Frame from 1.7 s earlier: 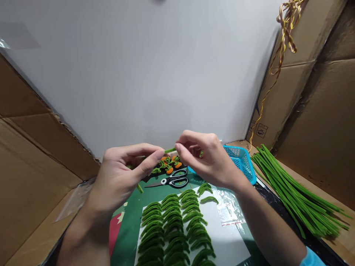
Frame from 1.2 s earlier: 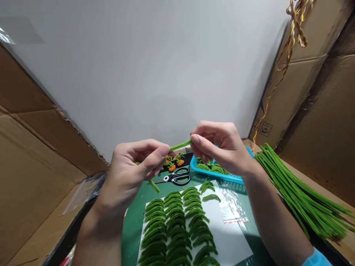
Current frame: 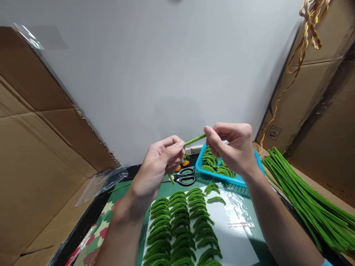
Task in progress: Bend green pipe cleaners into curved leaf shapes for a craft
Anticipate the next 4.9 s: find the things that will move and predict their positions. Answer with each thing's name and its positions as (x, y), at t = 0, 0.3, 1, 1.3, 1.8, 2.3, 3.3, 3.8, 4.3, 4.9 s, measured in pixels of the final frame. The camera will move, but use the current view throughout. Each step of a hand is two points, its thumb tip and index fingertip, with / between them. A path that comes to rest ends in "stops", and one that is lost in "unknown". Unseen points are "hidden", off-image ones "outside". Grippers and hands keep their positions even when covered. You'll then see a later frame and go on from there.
short green pipe cleaner: (194, 140) (195, 134) (197, 134) (197, 133) (197, 134) (200, 140) (189, 141) (188, 143) (187, 138) (189, 137)
short green pipe cleaner: (171, 179) (174, 181) (172, 179) (172, 177) (173, 172) (173, 168) (165, 163) (166, 163) hidden hidden
left hand: (187, 142)/(181, 156) (190, 142)/(183, 158) (193, 142)/(189, 154) (193, 143)/(192, 154) (193, 145)/(195, 155) (204, 156)/(206, 158) (190, 144)/(187, 145) (191, 144)/(188, 147) (180, 137)/(178, 139) (182, 139)/(180, 144)
right hand: (200, 130)/(212, 152) (191, 136)/(191, 137) (200, 126)/(192, 128) (199, 127)/(192, 126) (197, 129)/(191, 127) (198, 129)/(190, 131) (191, 147)/(176, 142) (195, 150)/(185, 158) (192, 143)/(183, 123) (191, 144)/(186, 129)

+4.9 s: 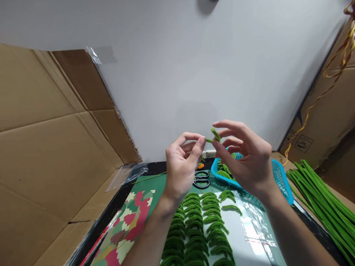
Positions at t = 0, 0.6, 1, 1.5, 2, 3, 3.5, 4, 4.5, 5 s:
short green pipe cleaner: (214, 138) (213, 138) (211, 140) (211, 140) (208, 144) (205, 145) (202, 144) (208, 149) (212, 145) (225, 142)
left hand: (208, 139)/(204, 143) (206, 139)/(202, 144) (205, 139)/(203, 144) (205, 137)/(206, 145) (207, 137)/(205, 148) (204, 139)/(199, 150) (199, 136)/(195, 147) (208, 141)/(204, 151) (210, 144)/(207, 153) (197, 162)/(194, 167)
right hand: (216, 144)/(213, 130) (216, 146)/(213, 135) (215, 148)/(214, 150) (217, 149)/(216, 152) (215, 154)/(213, 160) (213, 155)/(210, 154) unknown

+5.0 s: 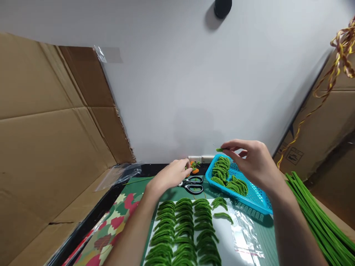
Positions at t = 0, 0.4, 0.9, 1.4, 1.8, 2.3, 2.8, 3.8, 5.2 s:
short green pipe cleaner: (222, 149) (219, 150) (209, 151) (205, 151) (207, 150) (206, 152) (205, 150) (203, 149) (205, 152)
left hand: (193, 167)/(190, 172) (200, 159)/(201, 162) (212, 157)/(211, 158) (207, 155)/(207, 155) (207, 154)/(207, 156) (207, 150)/(204, 157) (209, 152)/(205, 154) (204, 151)/(203, 154) (207, 153)/(204, 156)
right hand: (225, 150)/(219, 151) (222, 149)/(220, 153) (211, 156)/(211, 160) (211, 154)/(209, 155) (210, 152)/(208, 156) (211, 154)/(206, 153) (211, 152)/(211, 156) (207, 154)/(204, 156) (212, 156)/(208, 155)

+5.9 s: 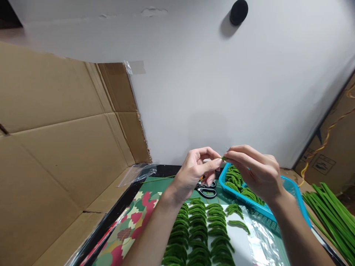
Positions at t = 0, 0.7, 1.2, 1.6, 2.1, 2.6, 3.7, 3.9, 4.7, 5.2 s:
left hand: (227, 160)/(220, 163) (222, 158)/(220, 162) (229, 160)/(223, 161) (214, 162)/(223, 165) (228, 160)/(224, 163) (231, 162)/(226, 160) (226, 152)/(221, 164) (229, 156)/(222, 163) stops
right hand: (232, 159)/(225, 159) (225, 156)/(224, 158) (230, 161)/(228, 163) (223, 156)/(234, 173) (230, 159)/(230, 164) (229, 156)/(231, 166) (226, 158)/(227, 163) (227, 158)/(228, 164) (227, 165)/(227, 171) (225, 164)/(227, 174)

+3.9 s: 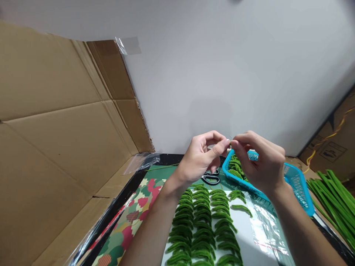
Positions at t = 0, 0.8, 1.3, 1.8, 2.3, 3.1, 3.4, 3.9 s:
left hand: (236, 142)/(228, 150) (237, 142)/(228, 151) (237, 141)/(226, 148) (237, 140)/(228, 145) (238, 147)/(229, 150) (230, 144)/(226, 148) (224, 144)/(226, 150) (234, 142)/(230, 144)
right hand: (233, 144)/(234, 150) (233, 152)/(232, 157) (230, 151)/(232, 161) (232, 148)/(233, 157) (233, 148)/(233, 152) (226, 144)/(228, 152) (226, 143)/(228, 154) (233, 139)/(235, 144)

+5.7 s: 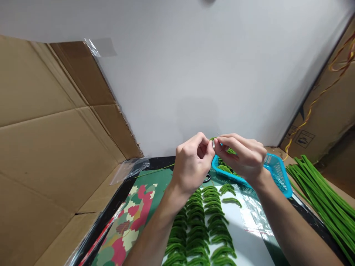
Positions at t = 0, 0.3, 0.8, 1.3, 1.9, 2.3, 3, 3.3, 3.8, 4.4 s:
short green pipe cleaner: (213, 139) (215, 138) (208, 139) (209, 142) (218, 154) (217, 149) (208, 139) (208, 136) (204, 142) (206, 142)
curved green pipe cleaner leaf: (232, 200) (232, 200) (232, 200) (232, 181) (233, 151) (221, 149) (211, 139) (210, 137) (207, 142) (210, 141)
left hand: (215, 144)/(210, 153) (215, 142)/(212, 149) (206, 142)/(204, 145) (207, 146)/(205, 149) (221, 158)/(219, 165) (219, 155)/(217, 161) (215, 141)/(206, 138) (216, 140)/(213, 141) (215, 144)/(216, 149) (215, 141)/(216, 143)
right hand: (218, 141)/(218, 147) (221, 139)/(223, 146) (232, 179)/(233, 182) unknown

